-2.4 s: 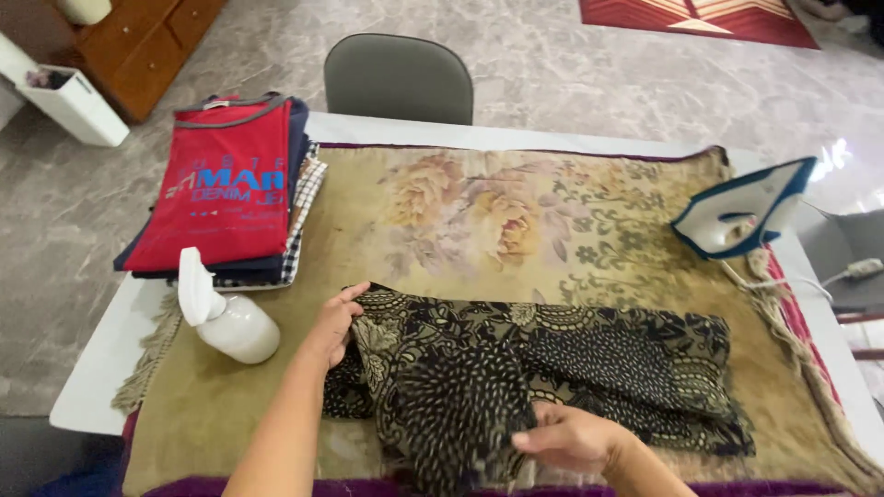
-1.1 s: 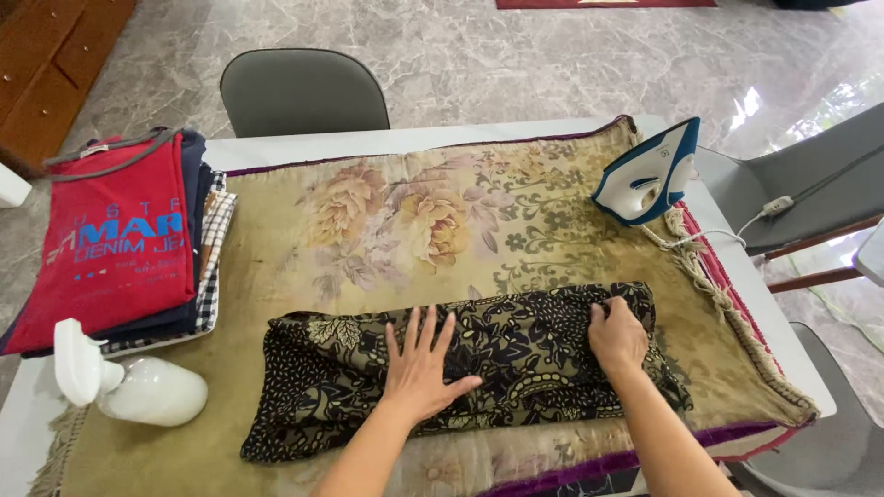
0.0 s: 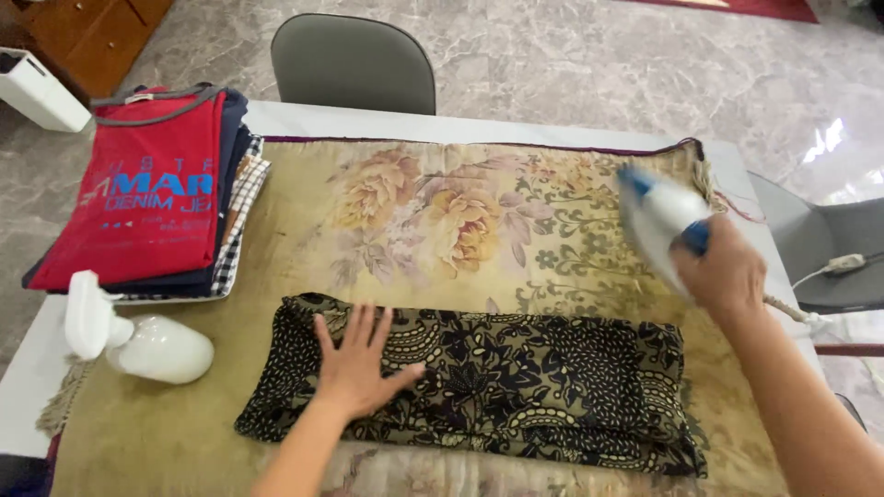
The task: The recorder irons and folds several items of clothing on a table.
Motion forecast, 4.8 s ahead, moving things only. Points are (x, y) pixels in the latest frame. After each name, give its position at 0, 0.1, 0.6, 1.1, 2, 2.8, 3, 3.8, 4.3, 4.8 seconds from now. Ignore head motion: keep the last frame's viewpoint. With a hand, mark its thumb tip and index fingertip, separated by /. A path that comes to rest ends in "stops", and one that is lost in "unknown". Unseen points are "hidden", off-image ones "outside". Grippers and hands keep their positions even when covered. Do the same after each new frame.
black and olive patterned garment: (477, 384) (477, 384) (477, 384) (476, 376) (449, 380) (449, 380) (449, 380) (449, 380) (480, 379) (444, 396)
white and teal iron: (666, 228) (616, 309) (477, 366) (600, 388) (565, 393) (643, 394) (665, 345) (688, 208) (684, 225) (684, 225)
left hand: (422, 370)/(384, 305) (399, 361)/(366, 306) (351, 334)/(335, 304) (328, 325)/(329, 317) (423, 357)/(409, 326) (510, 363)/(492, 317) (530, 366)/(515, 318) (533, 357)/(516, 313) (506, 364)/(476, 319) (455, 409)/(459, 425)
right hand: (678, 246)/(703, 235) (619, 307)/(644, 289) (446, 352)/(475, 321) (572, 361)/(607, 344) (536, 392)/(560, 360) (607, 358)/(650, 358) (632, 317)/(674, 318) (669, 236)/(702, 235) (639, 409)/(664, 413) (602, 357)/(609, 339)

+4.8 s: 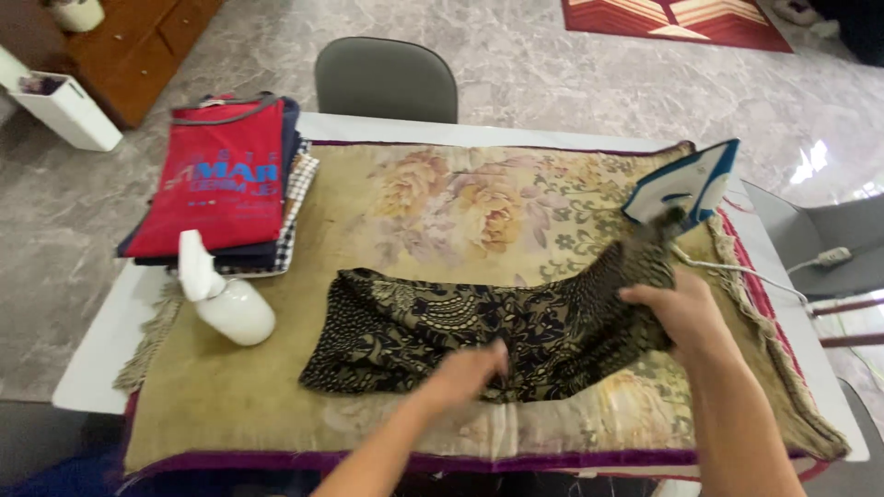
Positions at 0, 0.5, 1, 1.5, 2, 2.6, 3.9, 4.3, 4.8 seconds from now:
black and olive patterned garment: (490, 338) (401, 323) (418, 337) (417, 324) (412, 324) (415, 329) (208, 102) (234, 151) (187, 151)
left hand: (500, 349)/(498, 374) (305, 273)/(350, 262) (344, 305)/(342, 305) (353, 310)/(325, 312) (342, 310)/(329, 312) (394, 316)/(389, 318) (151, 126)/(171, 146) (198, 201)/(194, 183) (153, 266)/(154, 262)
right hand: (627, 291)/(631, 280) (465, 248)/(471, 243) (487, 282)/(504, 291) (458, 320)/(464, 290) (425, 346)/(424, 310) (489, 327)/(511, 315) (268, 134)/(296, 106) (296, 191)/(300, 179) (270, 176)/(258, 176)

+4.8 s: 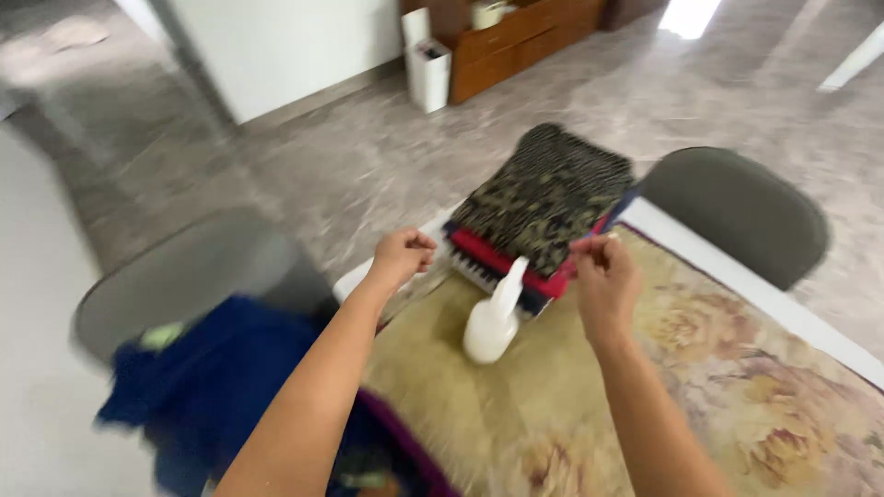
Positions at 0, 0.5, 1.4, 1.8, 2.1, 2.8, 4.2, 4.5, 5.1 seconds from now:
blue T-shirt: (214, 387) (223, 402) (249, 431) (663, 406) outside outside outside outside (795, 463)
left hand: (429, 252)/(431, 248) (248, 458)/(252, 447) (179, 383)/(162, 363) (547, 248)/(535, 218) (692, 407)/(717, 383) (643, 402)/(637, 373) outside (643, 340)/(676, 358) (695, 426)/(699, 405)
right hand: (585, 257)/(576, 250) (324, 420)/(320, 423) (277, 324)/(284, 315) (840, 358)/(850, 326) outside (850, 489)/(843, 464) unknown

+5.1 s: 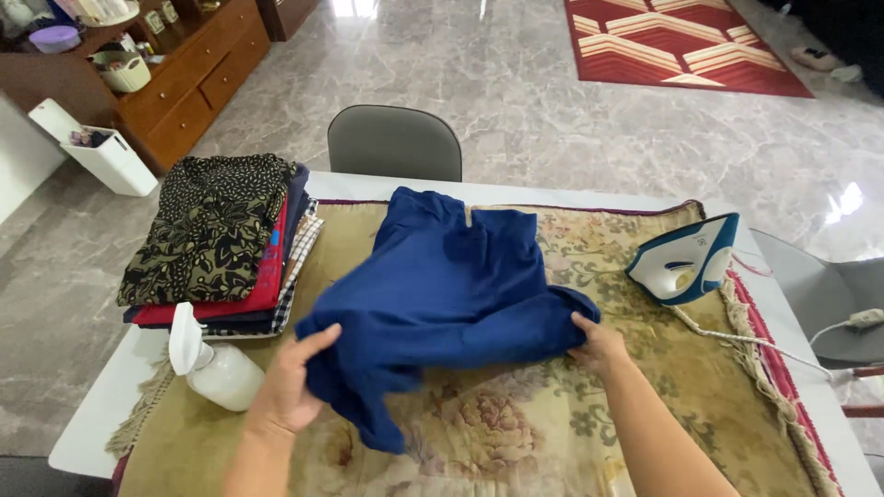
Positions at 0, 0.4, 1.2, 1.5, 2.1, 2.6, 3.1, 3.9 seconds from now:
blue T-shirt: (442, 297) (446, 221) (475, 289) (470, 314) (471, 316) (473, 320) (480, 327) (484, 336)
left hand: (337, 329)/(350, 309) (287, 139)/(304, 129) (313, 331)/(318, 326) (318, 387)/(318, 388) (312, 388)/(307, 388) (307, 396)/(292, 388) (317, 411)/(294, 394) (304, 418)/(302, 400)
right hand: (577, 315)/(590, 322) (653, 174)/(647, 170) (676, 346)/(701, 347) (654, 396)/(659, 398) (708, 384)/(714, 407) (725, 410)/(715, 412) (696, 405)/(705, 406) (688, 409)/(709, 409)

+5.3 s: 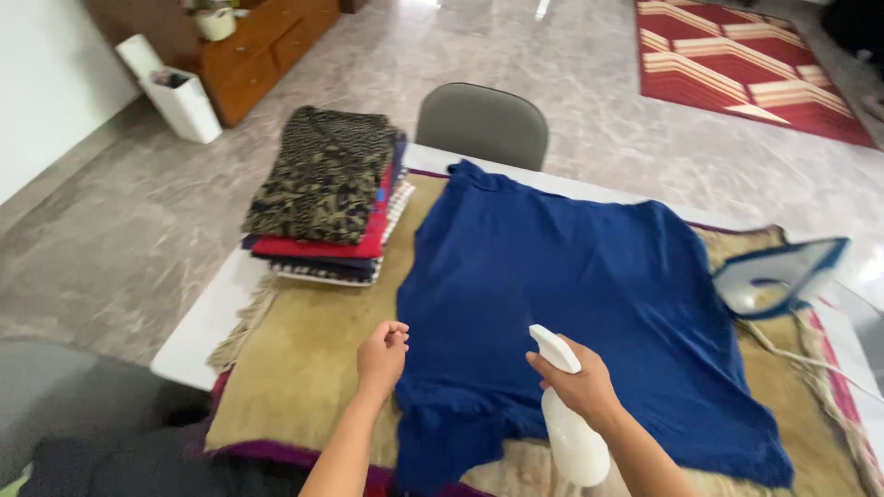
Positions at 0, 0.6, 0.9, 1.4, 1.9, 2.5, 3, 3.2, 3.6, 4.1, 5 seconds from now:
white and teal iron: (773, 280) (773, 280) (773, 280) (773, 280) (773, 280) (773, 280) (766, 262) (735, 316) (748, 431) (740, 446) (452, 324)
white spray bottle: (572, 421) (728, 494) outside (606, 443) (340, 296) (330, 306) stops
left hand: (398, 331)/(406, 329) (488, 325)/(496, 325) (520, 340)/(527, 340) (411, 356)/(415, 348) (324, 369)/(325, 366) (492, 313)/(497, 312) (482, 330)/(484, 324) (416, 349)/(396, 335) (400, 355)/(379, 349) (395, 351)/(386, 350) (386, 371)/(377, 365)
right hand: (528, 355)/(534, 351) (706, 409)/(712, 410) (742, 444)/(745, 444) (557, 392)/(576, 397) (317, 284)/(335, 246) (663, 301)/(688, 295) (770, 278)/(788, 283) (737, 314)/(757, 300) (719, 402)/(748, 404) (719, 427)/(750, 417) (431, 332)/(446, 305)

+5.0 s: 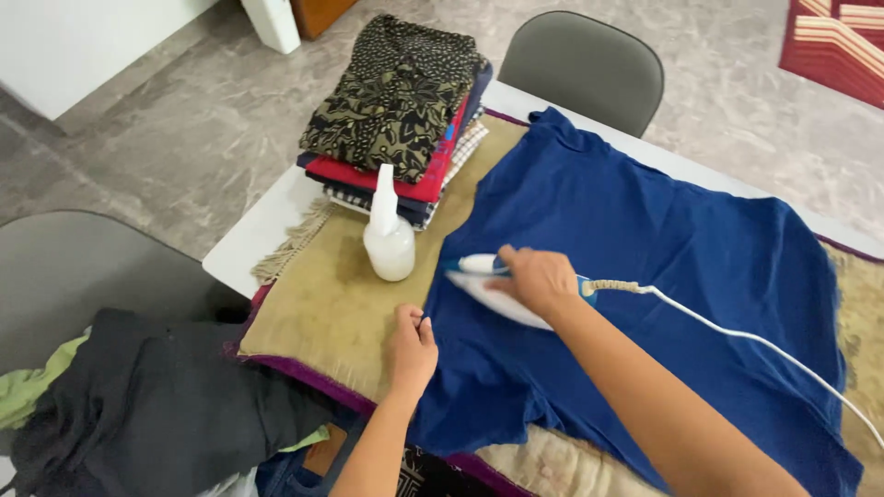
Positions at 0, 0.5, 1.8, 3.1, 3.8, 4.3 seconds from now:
white and teal iron: (504, 290) (537, 293) (561, 153) (844, 355) outside outside
blue T-shirt: (642, 297) (655, 289) (611, 291) (611, 291) (611, 291) (590, 306)
left hand: (425, 319)/(417, 311) (438, 325)/(437, 314) (498, 246)/(481, 215) (618, 311)/(607, 276) (603, 329)/(591, 292) (424, 318)/(394, 316)
right hand: (480, 293)/(502, 269) (511, 286)/(531, 265) (540, 150)/(560, 138) (842, 319)/(883, 331) outside (804, 490)/outside

